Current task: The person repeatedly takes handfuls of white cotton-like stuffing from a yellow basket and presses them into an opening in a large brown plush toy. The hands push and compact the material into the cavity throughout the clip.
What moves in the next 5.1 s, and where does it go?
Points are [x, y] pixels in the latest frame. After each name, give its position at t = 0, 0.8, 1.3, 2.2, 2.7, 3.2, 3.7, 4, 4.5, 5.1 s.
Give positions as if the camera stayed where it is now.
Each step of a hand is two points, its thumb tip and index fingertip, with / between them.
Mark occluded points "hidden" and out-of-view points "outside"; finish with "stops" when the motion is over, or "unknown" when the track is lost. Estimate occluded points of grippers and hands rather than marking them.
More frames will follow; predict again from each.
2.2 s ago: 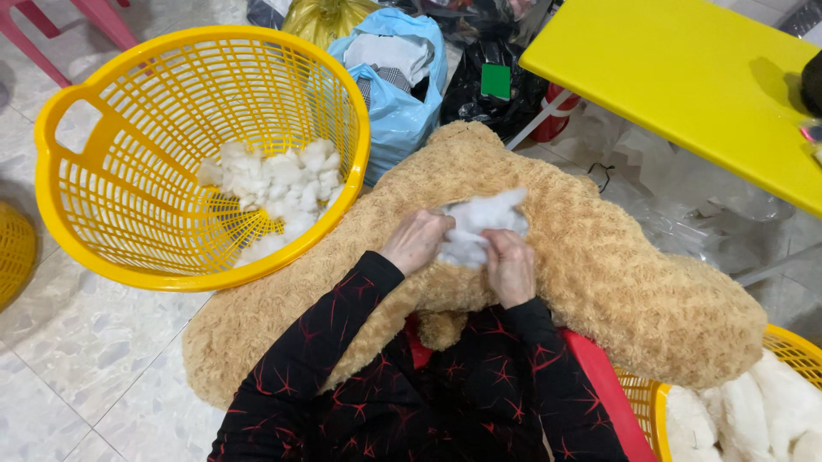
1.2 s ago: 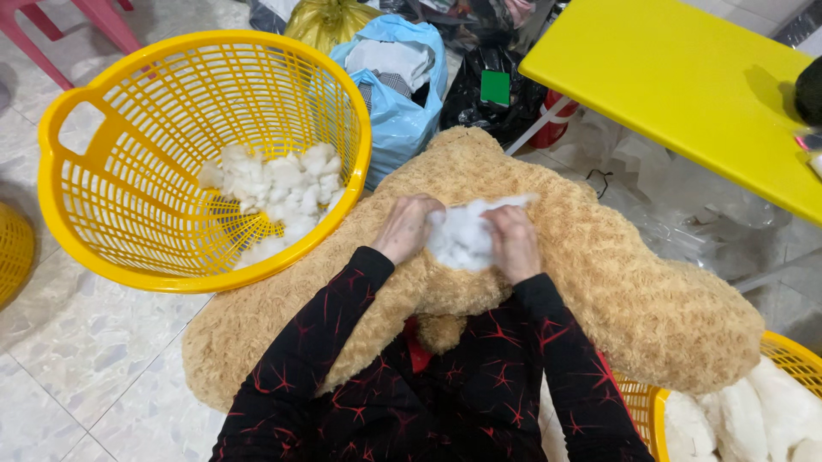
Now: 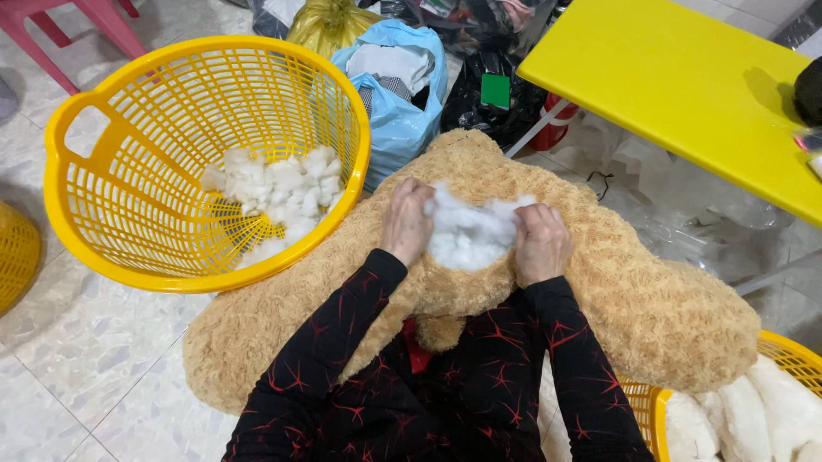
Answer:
clump of white stuffing: [470, 228] [478, 230] [468, 232] [468, 239] [470, 232] [466, 225] [490, 237] stops
left hand: [421, 213]/[431, 196] [455, 230]/[469, 220] [426, 215]/[429, 217] [455, 228]/[453, 220] [424, 256]/[449, 224] [444, 291]/[441, 254] [389, 219]/[388, 205] [283, 186]/[278, 169] [274, 200]/[269, 179] [253, 176]/[246, 168]
right hand: [518, 215]/[519, 213] [470, 244]/[475, 217] [505, 231]/[502, 226] [468, 237]/[469, 230] [489, 257]/[480, 233] [468, 282]/[474, 271] [388, 207]/[382, 186] [295, 185]/[287, 155] [294, 209]/[283, 181] [279, 172]/[277, 168]

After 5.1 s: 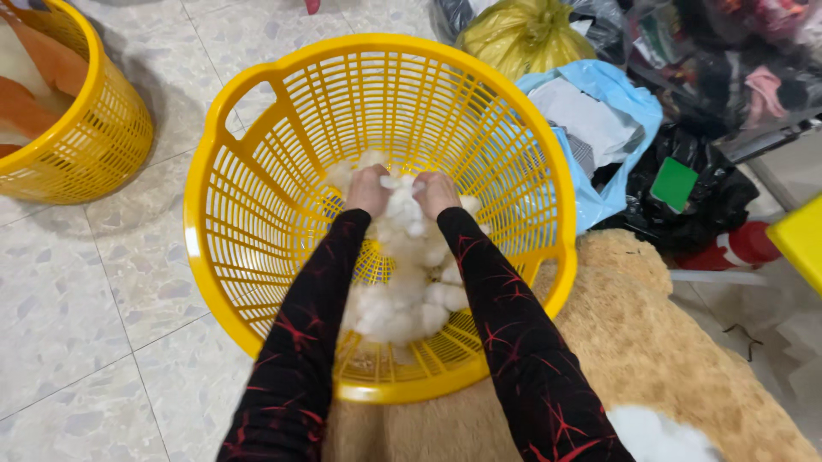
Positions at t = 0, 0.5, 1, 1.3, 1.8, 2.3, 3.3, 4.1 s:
clump of white stuffing: [402, 205] [486, 212] outside [659, 433] [680, 453] outside outside [676, 439]
left hand: [389, 186]/[385, 174] [491, 186]/[481, 145] [694, 454]/[715, 425] [608, 419]/[606, 410] [634, 419]/[687, 414] [648, 429]/[680, 415] [641, 432]/[648, 426] [601, 368]/[607, 370]
right hand: [417, 193]/[417, 187] [506, 185]/[503, 173] [719, 451]/[725, 437] outside/[661, 428] outside/[708, 436] outside outside/[717, 440] outside/[792, 451]

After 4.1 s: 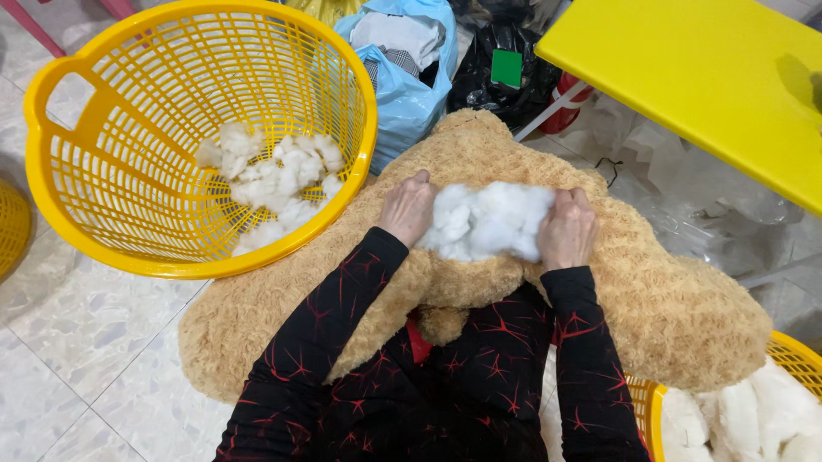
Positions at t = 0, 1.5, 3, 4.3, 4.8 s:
clump of white stuffing: [485, 221] [484, 218] [465, 213] [491, 216] [493, 216]
left hand: [424, 199]/[432, 199] [435, 181]/[431, 183] [446, 246]/[467, 184] [450, 235]/[442, 196] [452, 225]/[446, 205]
right hand: [561, 207]/[554, 193] [569, 213]/[561, 192] [473, 235]/[495, 197] [487, 234]/[482, 226] [505, 232]/[496, 212]

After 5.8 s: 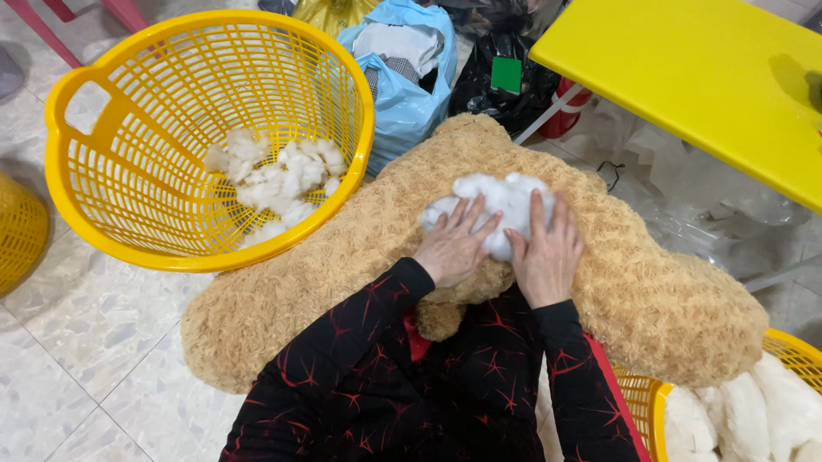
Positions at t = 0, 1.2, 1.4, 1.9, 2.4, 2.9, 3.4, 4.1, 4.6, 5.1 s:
clump of white stuffing: [491, 209] [477, 207] [476, 216] [481, 206] [472, 207] [471, 216] [472, 209] [478, 223] [476, 213] [474, 209]
left hand: [488, 252]/[497, 212] [474, 246]/[478, 208] [463, 224]/[469, 191] [441, 244]/[468, 199] [470, 244]/[457, 208] [442, 248]/[437, 253] [467, 239]/[463, 206] [447, 237]/[455, 218] [457, 267]/[469, 226] [459, 244]/[457, 209]
right hand: [506, 232]/[537, 194] [484, 236]/[487, 200] [489, 218]/[490, 192] [498, 243]/[505, 215] [477, 221]/[502, 202] [491, 251]/[501, 235] [473, 227]/[485, 202] [502, 240]/[498, 213] [480, 276]/[510, 227] [475, 237]/[482, 210]

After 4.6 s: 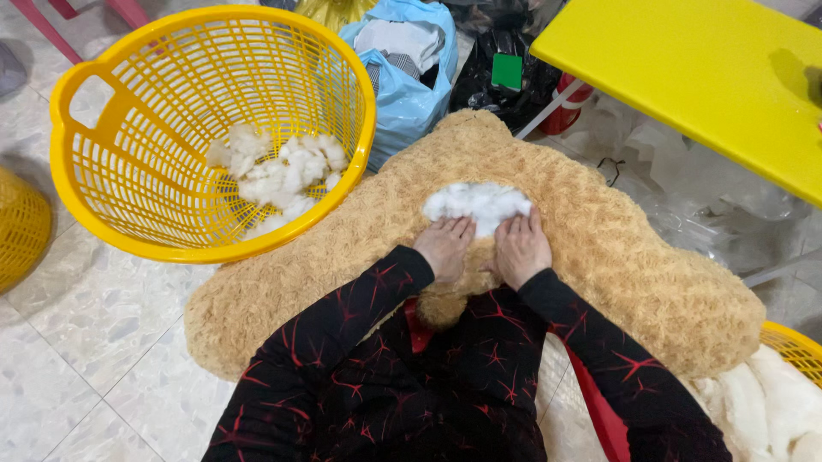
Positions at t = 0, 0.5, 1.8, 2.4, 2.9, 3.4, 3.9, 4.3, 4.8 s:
clump of white stuffing: hidden [292, 164] [280, 157] [292, 200] [235, 152] [243, 116] [358, 119] [458, 185] [473, 202]
left hand: [459, 259]/[471, 219] [461, 236]/[459, 201] [284, 186]/[279, 172] [305, 214]/[298, 200] [245, 155]/[240, 154] [275, 154]/[200, 86] [300, 158]/[287, 136] [467, 185]/[465, 168] [455, 224]/[461, 167]
right hand: [481, 268]/[512, 220] [477, 229]/[485, 202] [304, 191]/[291, 167] [306, 216]/[297, 193] [239, 141]/[238, 138] [260, 115]/[252, 103] [379, 110]/[374, 87] [465, 194]/[470, 165] [485, 221]/[505, 183]

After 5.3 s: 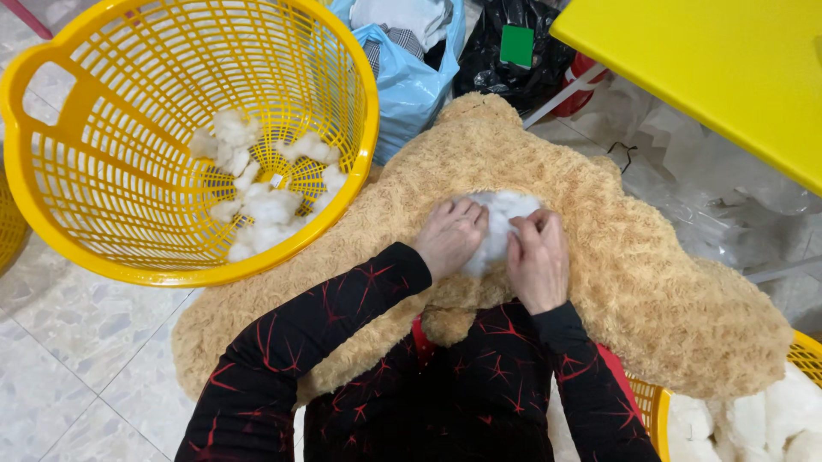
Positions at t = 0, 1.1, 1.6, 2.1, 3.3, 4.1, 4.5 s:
clump of white stuffing: [498, 225] [481, 226] [483, 220] [482, 222] [490, 226] [497, 216] [489, 214]
left hand: [472, 231]/[479, 206] [435, 246]/[438, 245] [460, 229]/[461, 168] [440, 213]/[441, 215] [464, 216]/[469, 213] [463, 281]/[471, 235] [457, 230]/[449, 210]
right hand: [515, 239]/[516, 223] [515, 239]/[511, 229] [473, 217]/[496, 180] [507, 210]/[511, 212] [499, 217]/[504, 210] [486, 268]/[491, 229] [485, 231]/[496, 219]

